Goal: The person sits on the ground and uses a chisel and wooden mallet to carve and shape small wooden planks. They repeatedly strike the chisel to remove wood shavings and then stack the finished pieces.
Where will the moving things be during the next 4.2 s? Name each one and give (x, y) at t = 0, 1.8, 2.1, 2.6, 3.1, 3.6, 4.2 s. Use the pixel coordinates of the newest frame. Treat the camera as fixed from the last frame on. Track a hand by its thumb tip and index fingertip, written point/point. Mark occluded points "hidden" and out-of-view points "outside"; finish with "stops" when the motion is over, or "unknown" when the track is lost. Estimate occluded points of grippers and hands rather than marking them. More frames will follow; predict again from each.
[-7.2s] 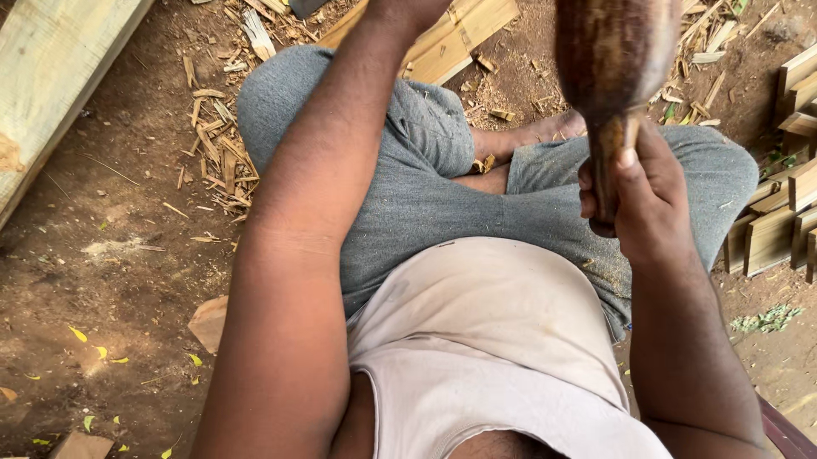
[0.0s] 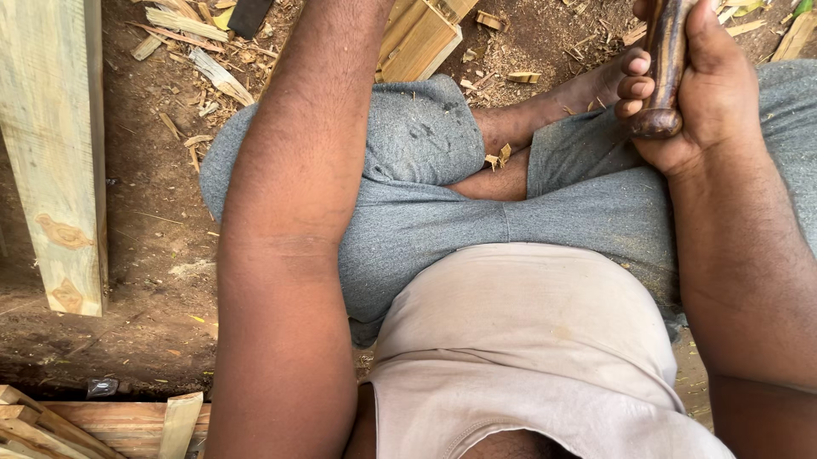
dark wooden mallet: (668, 45) (679, 60) outside outside outside outside outside
chisel with green and red handle: hidden hidden outside (606, 56) (721, 9) (720, 16) (730, 7)
short grooved wooden plank: (411, 38) (411, 38) (411, 38) (411, 38) outside outside outside
right hand: (716, 7)/(648, 29) (691, 117)/(666, 91) (640, 109)/(621, 72) (631, 77)/(599, 73) (722, 17)/(685, 31) (731, 21)/(690, 25) (733, 18)/(695, 26)

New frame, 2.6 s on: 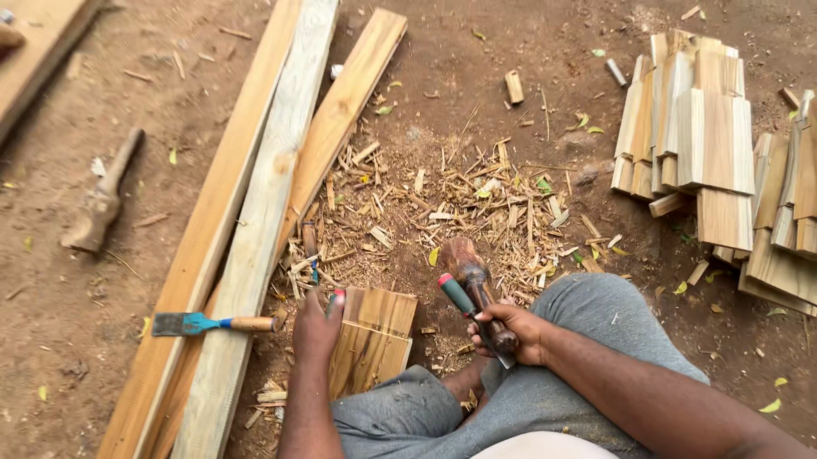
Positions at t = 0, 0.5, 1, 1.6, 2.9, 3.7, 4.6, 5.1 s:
dark wooden mallet: (475, 283) (514, 271) (510, 269) (515, 270) (516, 266) (507, 273) stops
chisel with green and red handle: (470, 314) (495, 283) (495, 284) (496, 281) (499, 286) (495, 292) (498, 289) (490, 290)
short grooved wooden plank: (368, 344) (382, 319) (341, 299) (371, 311) (380, 328) (378, 334) (383, 315) (376, 312)
left hand: (343, 302)/(329, 293) (382, 321)/(347, 317) (363, 317)/(329, 309) (396, 334)/(361, 282) (421, 335)/(400, 300) (428, 353)/(362, 315) (442, 295)/(406, 252) (435, 301)/(428, 280)
right hand: (484, 317)/(476, 322) (497, 284)/(491, 294) (498, 284)/(489, 291) (500, 283)/(493, 291) (504, 284)/(497, 290) (501, 291)/(492, 295) (505, 292)/(496, 295) (492, 298)/(494, 297)

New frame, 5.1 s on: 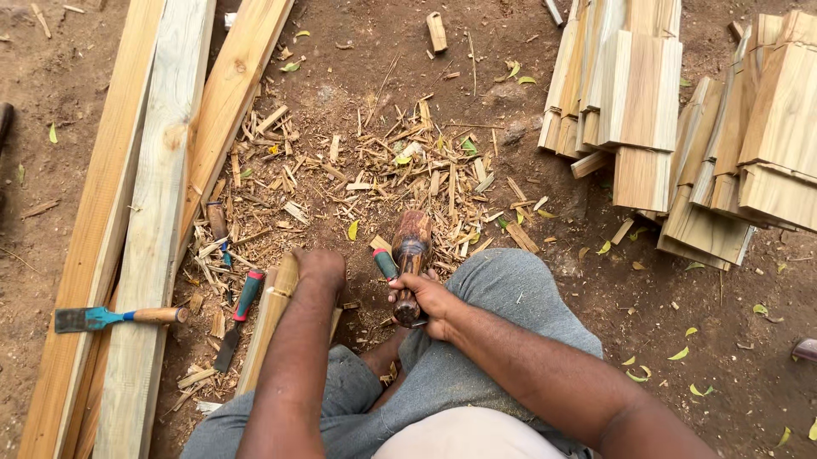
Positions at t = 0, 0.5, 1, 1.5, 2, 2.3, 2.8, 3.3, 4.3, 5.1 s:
dark wooden mallet: (411, 255) (407, 255) (409, 253) (418, 261) (402, 275) (404, 274) (401, 272) (401, 273) (358, 291) (388, 313)
chisel with green and red handle: (391, 275) (386, 272) (389, 266) (396, 267) (383, 293) (384, 291) (382, 288) (382, 288) (347, 321) (330, 304)
short grooved wooden plank: (274, 319) (285, 334) (284, 328) (297, 330) (288, 360) stops
left hand: (338, 296)/(328, 274) (346, 306)/(302, 264) (341, 327)/(285, 279) (345, 338)/(287, 307) (339, 334)/(278, 327) (374, 361)/(325, 333) (321, 333)/(267, 321) (365, 342)/(320, 312) (310, 304)/(323, 301) (346, 301)/(337, 282)
right hand: (393, 285)/(397, 282) (389, 281)/(396, 280) (395, 269)/(393, 273) (399, 272)/(397, 277) (388, 298)/(389, 301) (388, 299)/(392, 301) (388, 295)/(388, 297) (391, 294)/(388, 297) (380, 334)/(374, 325) (385, 333)/(398, 319)

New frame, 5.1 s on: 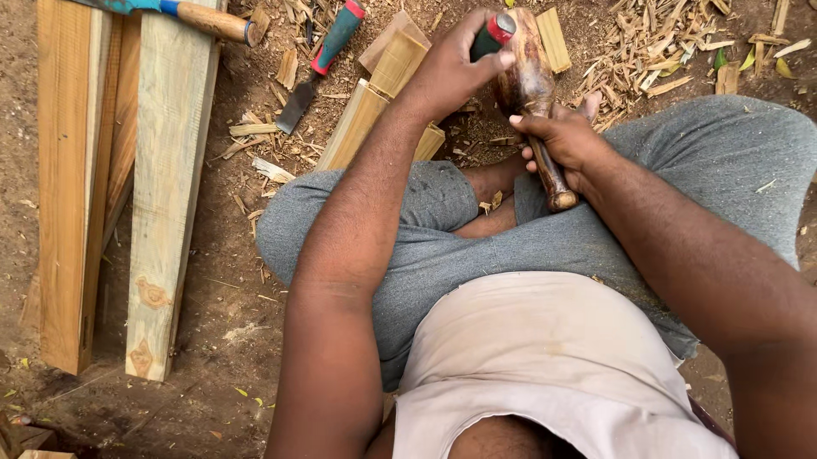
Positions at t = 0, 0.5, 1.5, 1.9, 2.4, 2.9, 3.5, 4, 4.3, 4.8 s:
dark wooden mallet: (532, 96) (618, 36) (738, 99) (770, 87) (786, 72) (716, 10) outside outside (581, 43) (548, 85)
chisel with green and red handle: (486, 45) (502, 51) (493, 25) (487, 18) (479, 25) (484, 35) (490, 30) (484, 37) (487, 23) (435, 18)
left hand: (514, 49)/(507, 15) (522, 67)/(521, 38) (507, 10)/(507, 20) (483, 3)/(496, 5) (500, 48)/(494, 2) (513, 45)/(514, 15) (512, 48)/(509, 24) (507, 50)/(505, 28) (507, 26)/(498, 23) outside
right hand: (521, 118)/(535, 109) (569, 108)/(630, 41) (685, 156)/(754, 102) (726, 136)/(772, 105) (719, 120)/(784, 75) (628, 71)/(691, 19) (579, 77)/outside (590, 56)/outside (556, 98)/(584, 59) (528, 125)/(566, 96)

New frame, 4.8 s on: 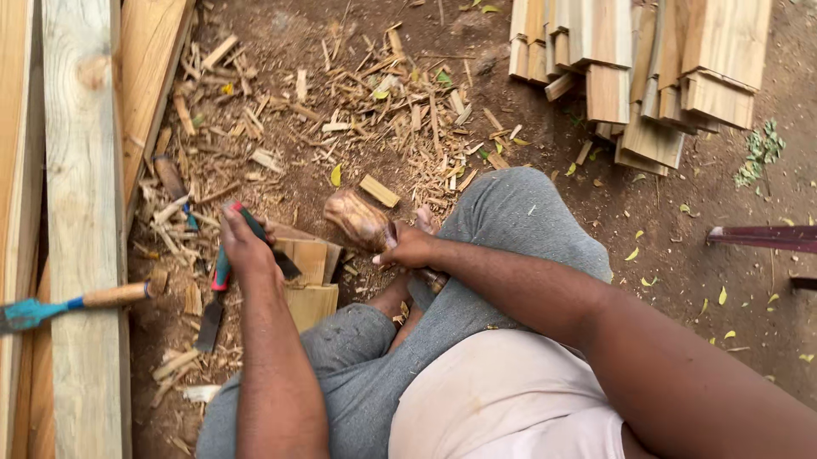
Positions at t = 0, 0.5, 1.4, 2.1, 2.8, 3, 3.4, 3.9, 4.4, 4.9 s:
dark wooden mallet: (374, 231) (365, 245) (330, 230) (365, 209) (329, 208) (352, 187) (415, 206) (348, 217) (414, 215) (378, 205)
chisel with green and red handle: (262, 238) (240, 242) (251, 249) (258, 248) (265, 247) hidden hidden hidden (284, 242) hidden
left hand: (236, 208)/(257, 202) (248, 230)/(252, 222) (276, 245)/(256, 229) (264, 229)/(264, 228) (278, 239)/(270, 236) (274, 236)/(270, 236) (279, 238)/(276, 237) (266, 239)/(270, 241) (293, 239)/(290, 239) (292, 257)/(274, 251)
right hand: (376, 263)/(393, 230) (368, 268)/(371, 251) (346, 262)/(333, 207) (368, 254)/(370, 194) (331, 233)/(323, 191) (341, 211)/(347, 194) (391, 190)/(389, 177) (358, 257)/(355, 222) (371, 223)/(375, 176) (384, 224)/(386, 213)

